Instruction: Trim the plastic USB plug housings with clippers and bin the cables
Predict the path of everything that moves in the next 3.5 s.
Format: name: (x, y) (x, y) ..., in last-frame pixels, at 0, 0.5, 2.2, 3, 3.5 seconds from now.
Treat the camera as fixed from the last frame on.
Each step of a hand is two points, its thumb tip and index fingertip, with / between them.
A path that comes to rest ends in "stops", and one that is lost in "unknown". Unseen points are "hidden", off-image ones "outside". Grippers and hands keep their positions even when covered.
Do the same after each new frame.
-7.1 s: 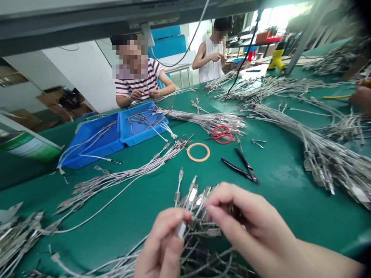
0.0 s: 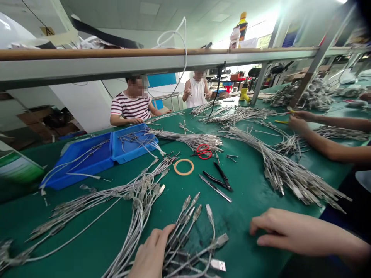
bunch of silver USB cables: (180, 239) (148, 218) (175, 245) (170, 251) (167, 250)
single silver USB cable: hidden hidden (139, 20) (126, 176) (114, 206)
left hand: outside/(175, 227) (158, 228)/(158, 220) (177, 272)/(176, 250) (178, 275)/(179, 257) (174, 268)/(177, 251)
right hand: (259, 237)/(254, 239) (201, 206)/(206, 219) outside/(156, 6) (115, 191)/(122, 180) (101, 206)/(108, 196)

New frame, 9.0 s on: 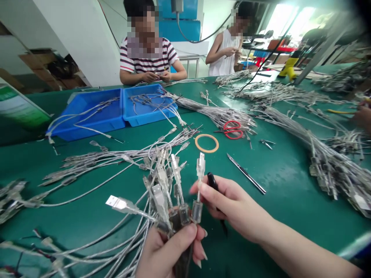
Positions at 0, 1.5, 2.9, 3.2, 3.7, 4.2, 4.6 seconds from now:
bunch of silver USB cables: hidden (176, 210) (171, 216) (174, 212) (176, 212) (180, 212) (179, 214)
black clippers: (216, 193) (220, 186) (202, 204) (200, 186) (200, 184) (213, 187) (227, 190)
single silver USB cable: (198, 208) (204, 206) (198, 201) (201, 200) (201, 203) (205, 203) (208, 203)
right hand: (199, 184)/(200, 198) (205, 184)/(198, 194) (192, 219)/(195, 210) (199, 204)/(200, 208) (199, 204)/(199, 207) (203, 188)/(208, 205) (209, 190)/(211, 195)

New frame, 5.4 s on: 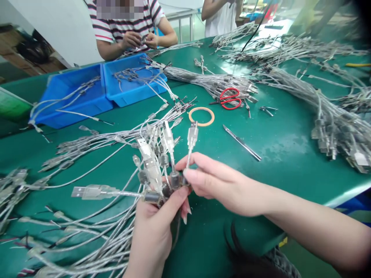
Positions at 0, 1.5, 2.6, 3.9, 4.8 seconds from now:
black clippers: hidden (221, 140) (192, 153) (203, 155) (200, 155)
single silver USB cable: (187, 176) (202, 169) stops
left hand: (187, 185)/(187, 194) (183, 189)/(175, 184) (189, 190)/(184, 186) (189, 189)/(185, 184) (192, 188)/(188, 183)
right hand: (184, 170)/(185, 179) (205, 143)/(208, 153) (191, 162)/(193, 174) (186, 160)/(194, 173) (187, 162)/(191, 173)

